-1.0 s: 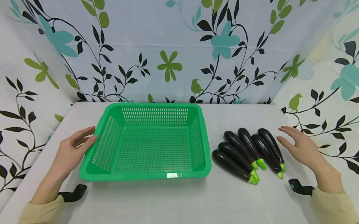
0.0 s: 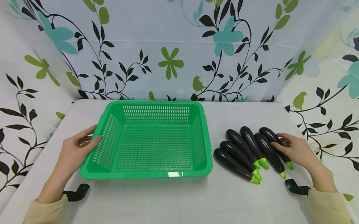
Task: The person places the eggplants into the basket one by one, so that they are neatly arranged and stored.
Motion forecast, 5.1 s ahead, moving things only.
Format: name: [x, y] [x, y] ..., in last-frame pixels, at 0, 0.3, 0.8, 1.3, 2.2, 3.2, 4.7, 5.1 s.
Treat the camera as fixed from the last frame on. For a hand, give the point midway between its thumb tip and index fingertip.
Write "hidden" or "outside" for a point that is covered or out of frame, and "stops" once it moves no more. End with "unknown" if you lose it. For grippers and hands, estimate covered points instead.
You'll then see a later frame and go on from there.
dark purple eggplant: [276, 146] [277, 146] [279, 145] [281, 144] [282, 142] [265, 137] [209, 140] [193, 138]
right hand: [270, 140] [271, 139] [273, 138] [276, 137] [277, 135] [262, 131] [208, 131] [193, 128]

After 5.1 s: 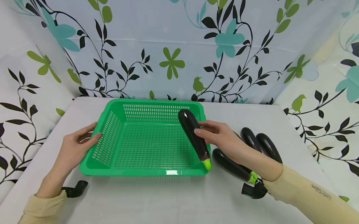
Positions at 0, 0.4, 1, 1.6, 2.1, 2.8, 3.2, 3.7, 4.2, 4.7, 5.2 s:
dark purple eggplant: [194, 137] [178, 133] [146, 118] [131, 106] [127, 118] [128, 134] [128, 140] [125, 146] stops
right hand: [194, 127] [176, 123] [144, 112] [130, 101] [126, 113] [125, 130] [125, 135] [125, 139] [125, 144] [128, 144] [132, 129]

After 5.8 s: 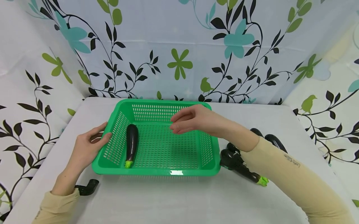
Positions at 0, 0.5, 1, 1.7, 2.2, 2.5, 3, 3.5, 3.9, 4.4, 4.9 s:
dark purple eggplant: [276, 144] [276, 144] [276, 144] [276, 144] [276, 144] [276, 144] [276, 144] [283, 153] [283, 152] [284, 147] [283, 142]
right hand: [170, 125] [220, 123] [257, 128] [278, 133] [284, 132] [282, 135] [275, 141] [274, 145] [276, 143] [277, 138] [279, 133]

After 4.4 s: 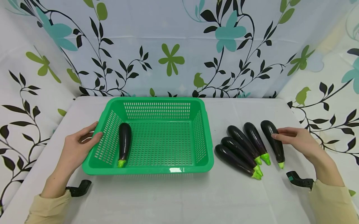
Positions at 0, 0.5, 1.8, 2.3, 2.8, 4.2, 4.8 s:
dark purple eggplant: [274, 142] [272, 137] [264, 133] [253, 133] [235, 134] [159, 99] [142, 102]
right hand: [271, 132] [272, 127] [265, 125] [255, 126] [236, 124] [160, 89] [142, 93]

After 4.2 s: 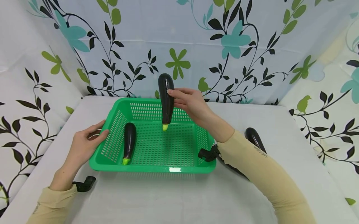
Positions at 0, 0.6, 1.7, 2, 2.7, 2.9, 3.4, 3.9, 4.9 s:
dark purple eggplant: [167, 100] [149, 103] [144, 132] [144, 138] [141, 142] stops
right hand: [167, 91] [150, 95] [143, 123] [142, 128] [141, 135] [142, 136] [145, 137] [147, 131] [184, 127]

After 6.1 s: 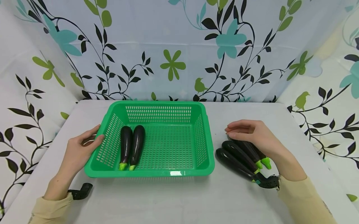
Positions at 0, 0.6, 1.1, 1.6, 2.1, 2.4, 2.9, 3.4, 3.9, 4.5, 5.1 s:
dark purple eggplant: [258, 151] [258, 151] [258, 151] [257, 145] [257, 143] [258, 143] [259, 142] [260, 139] [261, 133] [254, 132] [245, 128]
right hand: [226, 131] [248, 129] [253, 132] [252, 136] [252, 137] [252, 136] [253, 135] [256, 131] [258, 125] [252, 124] [243, 119]

